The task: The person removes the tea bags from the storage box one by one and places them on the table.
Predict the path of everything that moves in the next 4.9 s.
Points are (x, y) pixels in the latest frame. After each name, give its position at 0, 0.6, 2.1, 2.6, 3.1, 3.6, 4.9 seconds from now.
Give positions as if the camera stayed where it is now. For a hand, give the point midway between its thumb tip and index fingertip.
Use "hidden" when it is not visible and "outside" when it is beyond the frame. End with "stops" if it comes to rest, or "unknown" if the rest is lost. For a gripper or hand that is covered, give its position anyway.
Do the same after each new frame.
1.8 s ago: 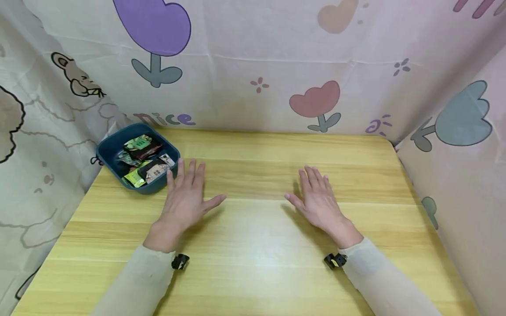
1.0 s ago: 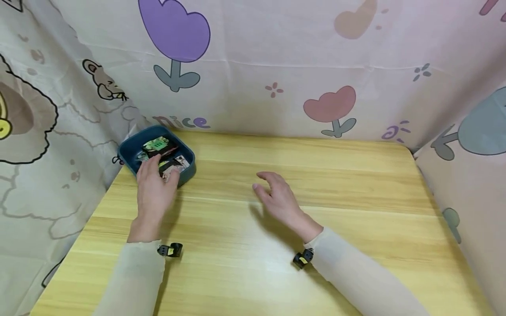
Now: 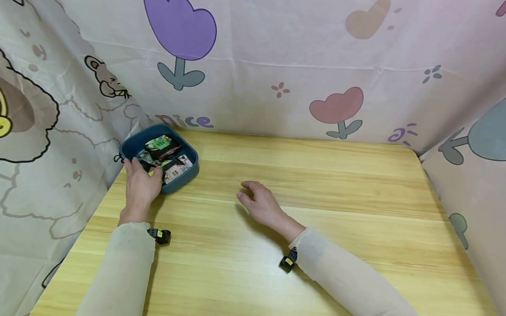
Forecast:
dark blue storage box: (160, 158) (185, 161) (255, 181) (259, 187) (260, 190) (261, 191) (253, 190)
green and black tea bag: (161, 146) (161, 146) (161, 146) (161, 146) (161, 146) (161, 146) (261, 175)
left hand: (136, 161) (164, 162) (233, 180) (237, 195) (239, 204) (240, 205) (236, 204)
right hand: (234, 189) (238, 188) (275, 185) (281, 193) (284, 196) (283, 195) (253, 174)

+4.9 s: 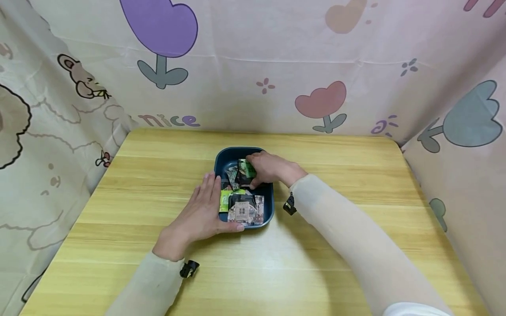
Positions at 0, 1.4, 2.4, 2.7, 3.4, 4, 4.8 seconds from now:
green and black tea bag: (250, 172) (257, 157) (279, 149) stops
right hand: (242, 172) (249, 158) (276, 150) (274, 153) (274, 153) (272, 149) (244, 166)

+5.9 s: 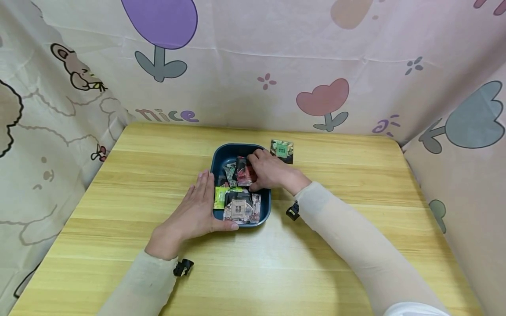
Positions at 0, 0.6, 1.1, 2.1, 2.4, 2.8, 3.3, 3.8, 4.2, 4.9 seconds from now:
red and black tea bag: (246, 171) (246, 170) (247, 168) (275, 152) (288, 150) (300, 150) (306, 152) stops
right hand: (243, 173) (243, 171) (244, 169) (272, 152) (285, 152) (299, 151) (305, 153) stops

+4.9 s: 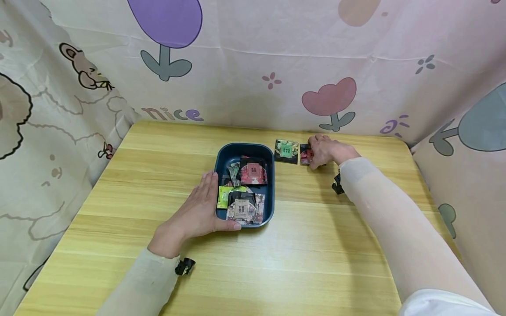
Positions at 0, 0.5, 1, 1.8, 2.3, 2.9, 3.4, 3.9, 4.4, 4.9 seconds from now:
right hand: (308, 153) (308, 154) (301, 149) (249, 154) (243, 168) (243, 171) (243, 172) (241, 172) (242, 168) (247, 169)

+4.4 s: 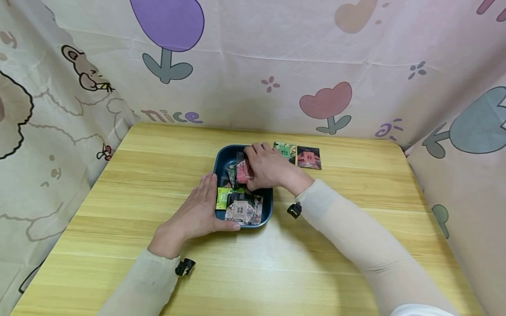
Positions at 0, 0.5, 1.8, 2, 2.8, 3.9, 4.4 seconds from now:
pink and black tea bag: (246, 169) (250, 169) (272, 164) (278, 164) (314, 157) (331, 158) (329, 159)
right hand: (241, 169) (247, 170) (268, 165) (275, 165) (312, 158) (334, 161) (331, 158)

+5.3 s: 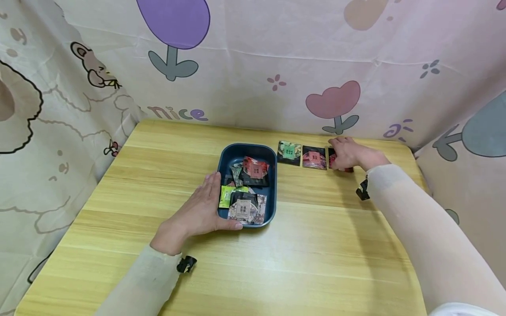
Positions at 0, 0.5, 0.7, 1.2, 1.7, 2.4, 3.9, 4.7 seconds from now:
right hand: (327, 152) (298, 148) (281, 149) (247, 163) (246, 172) (245, 173) (242, 173) (246, 179)

